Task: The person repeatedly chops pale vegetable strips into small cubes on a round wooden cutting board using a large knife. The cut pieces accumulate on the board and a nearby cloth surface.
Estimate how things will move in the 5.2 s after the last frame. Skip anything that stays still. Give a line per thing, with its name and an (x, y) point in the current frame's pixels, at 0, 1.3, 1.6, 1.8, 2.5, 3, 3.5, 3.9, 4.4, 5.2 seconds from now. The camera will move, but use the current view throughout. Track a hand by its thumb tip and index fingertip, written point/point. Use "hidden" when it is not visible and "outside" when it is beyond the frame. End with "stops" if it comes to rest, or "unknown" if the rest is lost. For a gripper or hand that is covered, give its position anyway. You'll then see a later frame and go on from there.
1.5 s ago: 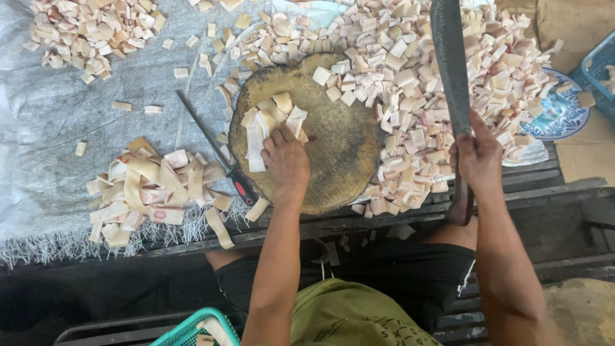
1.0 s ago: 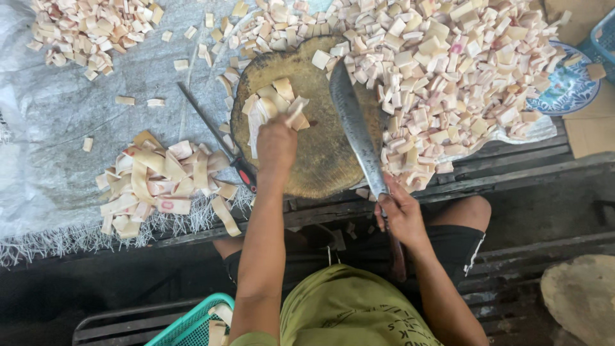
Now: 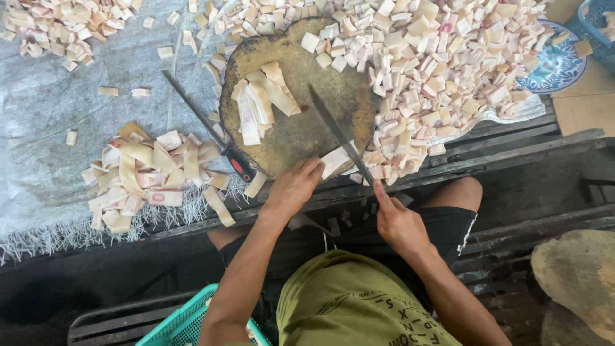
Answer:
large machete knife: (346, 142) (347, 165) (375, 134) (351, 156) (385, 131) (366, 126) (346, 150) (352, 127) (338, 160) (380, 135)
pale ragged strip: hidden hidden hidden (258, 86) (331, 146) (324, 152) (327, 156) (327, 155) (327, 157) hidden
left hand: (313, 179)/(320, 166) (287, 122)/(277, 117) (297, 98)/(270, 93) (288, 98)/(267, 86) (320, 162)/(321, 151) (302, 162)/(309, 154) (313, 161)/(311, 155) (315, 158)/(314, 152) (320, 161)/(313, 155) (301, 108)/(287, 103)
right hand: (385, 207)/(384, 178) (391, 232)/(389, 199) (402, 209)/(403, 178) (396, 224)/(393, 191) (407, 200)/(412, 171) (390, 206)/(392, 176) (382, 213)/(381, 181) (383, 215)/(384, 189) (377, 225)/(376, 193) (404, 198)/(408, 167)

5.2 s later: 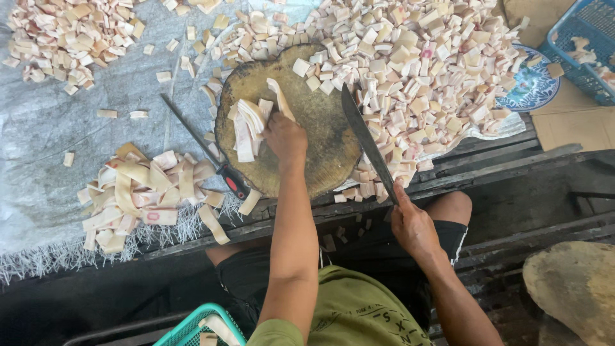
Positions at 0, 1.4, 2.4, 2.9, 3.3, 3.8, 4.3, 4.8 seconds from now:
large machete knife: (371, 149) (339, 158) (344, 137) (347, 130) (332, 158) (359, 145) (361, 142) (370, 124)
long tan strip: (282, 101) (325, 169) (318, 172) (315, 173) (309, 177) hidden hidden hidden
long white strip: (243, 139) (243, 139) (243, 139) (243, 139) (243, 136) (248, 134) (275, 135) (308, 176)
left hand: (295, 124)/(281, 119) (299, 189)/(302, 179) (310, 190)/(310, 181) (305, 187)/(305, 180) (248, 154)/(224, 142) (241, 141)/(239, 138) (263, 127)/(263, 119) (290, 184)/(283, 173)
right hand: (396, 209)/(398, 179) (381, 220)/(377, 190) (384, 220)/(386, 191) (379, 225)/(386, 197) (376, 234)/(374, 201) (391, 200)/(391, 172) (391, 198)/(390, 171) (398, 197)/(402, 170)

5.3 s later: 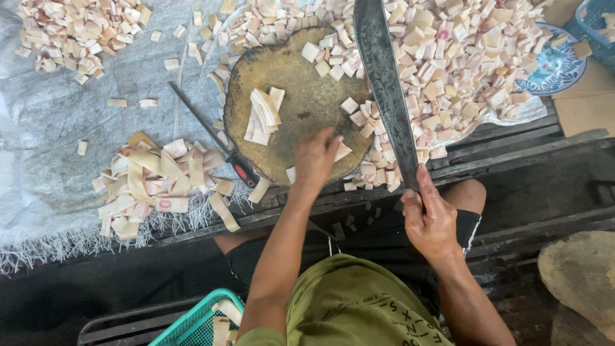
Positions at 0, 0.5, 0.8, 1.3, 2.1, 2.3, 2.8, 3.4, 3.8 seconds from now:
large machete knife: (390, 101) (383, 105) (381, 114) (396, 97) (370, 108) (343, 144) (339, 139) (343, 145) (356, 131)
long white strip: (322, 161) (335, 156) (343, 152) (345, 149) (326, 160) (324, 164) (322, 161) (329, 155) hidden
left hand: (342, 144)/(334, 133) (346, 154)/(337, 133) (352, 137)/(349, 112) (335, 162)/(331, 140) (312, 181)/(306, 165) (312, 182)/(308, 170) (316, 181)/(312, 172) (294, 160)/(287, 153) (273, 122)/(256, 109)
right hand: (411, 193)/(423, 165) (408, 194)/(416, 164) (406, 196)/(412, 168) (425, 197)/(436, 172) (397, 202)/(402, 174) (385, 205)/(380, 176) (386, 212)/(382, 182) (385, 223)/(385, 192) (393, 194)/(390, 166)

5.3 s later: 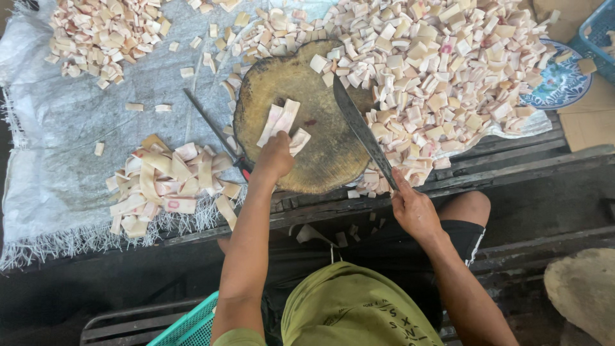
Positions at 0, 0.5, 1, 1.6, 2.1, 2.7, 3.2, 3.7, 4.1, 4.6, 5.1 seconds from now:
large machete knife: (365, 136) (366, 136) (372, 131) (358, 128) (347, 155) (343, 152) (339, 156) (359, 153) (370, 138) (382, 107) (376, 108)
cream curved strip: (296, 143) (271, 135) (329, 147) (341, 164) (338, 165) (333, 167) (330, 166) hidden hidden hidden hidden
pale flat strip: hidden hidden (281, 130) (281, 130) (281, 130) (281, 130) (280, 125) (278, 122) (326, 150) (333, 166) (336, 164)
left hand: (291, 152)/(287, 139) (276, 139)/(268, 129) (328, 165)/(319, 152) (332, 178)/(334, 159) (330, 181)/(326, 165) (332, 179)/(326, 164) (303, 152)/(282, 135) (279, 141)/(273, 119) (317, 164)/(318, 145) (322, 180)/(320, 163) (328, 174)/(325, 161)
right hand: (396, 195)/(396, 166) (398, 198)/(398, 167) (398, 194)/(401, 166) (391, 206)/(389, 178) (384, 214)/(383, 185) (385, 218)/(381, 187) (381, 226)/(379, 193) (397, 214)/(396, 187) (401, 200)/(401, 173) (399, 207)/(408, 183) (397, 210)/(405, 185)

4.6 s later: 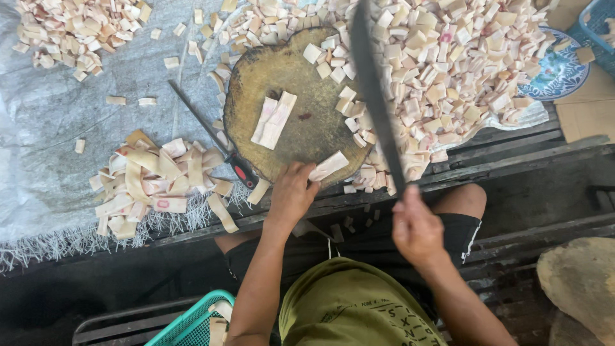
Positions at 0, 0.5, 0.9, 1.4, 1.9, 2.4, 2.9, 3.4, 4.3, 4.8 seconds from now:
large machete knife: (378, 106) (371, 107) (361, 123) (347, 150) (360, 142) (364, 140) (341, 152) (336, 150) (345, 130) (342, 134)
pale pinkish strip: (279, 120) (279, 120) (279, 120) (274, 123) (278, 118) (328, 172) (324, 179) (324, 175) (326, 169) (321, 170)
left hand: (317, 182)/(314, 164) (323, 175)/(319, 162) (326, 180)/(317, 162) (276, 146)/(268, 129) (278, 141)/(283, 129) (314, 177)/(317, 165) (306, 188)/(305, 181) (311, 181)/(310, 174) (322, 170)/(318, 165) (323, 177)/(312, 163)
right hand: (397, 208)/(407, 184) (396, 211)/(404, 187) (401, 218)/(407, 195) (389, 227)/(389, 197) (397, 201)/(396, 175) (397, 198)/(396, 172) (385, 212)/(383, 185) (381, 216)/(376, 186) (384, 215)/(386, 187) (380, 220)/(380, 192)

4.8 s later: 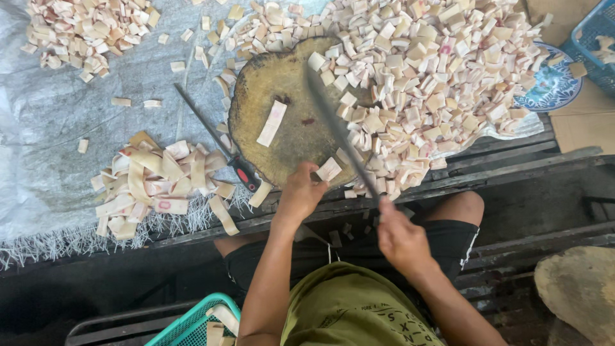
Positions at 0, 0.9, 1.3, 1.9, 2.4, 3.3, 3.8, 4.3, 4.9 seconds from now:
large machete knife: (344, 139) (353, 147) (358, 131) (338, 162) (347, 143) (382, 95) (332, 99) (343, 110) (343, 110)
pale pinkish strip: (272, 124) (321, 164) (333, 174) (331, 177) (327, 178) hidden hidden hidden hidden
short cream strip: (260, 194) (260, 194) (260, 194) (260, 194) (260, 194) (260, 194) hidden hidden (222, 205)
left hand: (325, 181)/(314, 167) (311, 180)/(311, 163) (319, 201)/(313, 178) (318, 196)/(319, 185) (312, 188)/(316, 184) (307, 168)/(302, 152) (264, 193)/(259, 181) (264, 199)/(257, 183) (223, 215)/(205, 203)
right hand: (380, 224)/(380, 196) (388, 204)/(387, 178) (392, 215)/(393, 188) (379, 223)/(375, 196) (387, 227)/(386, 201) (408, 159)/(410, 132) (358, 140)/(357, 121) (301, 157)/(295, 146) (204, 179)/(190, 175)

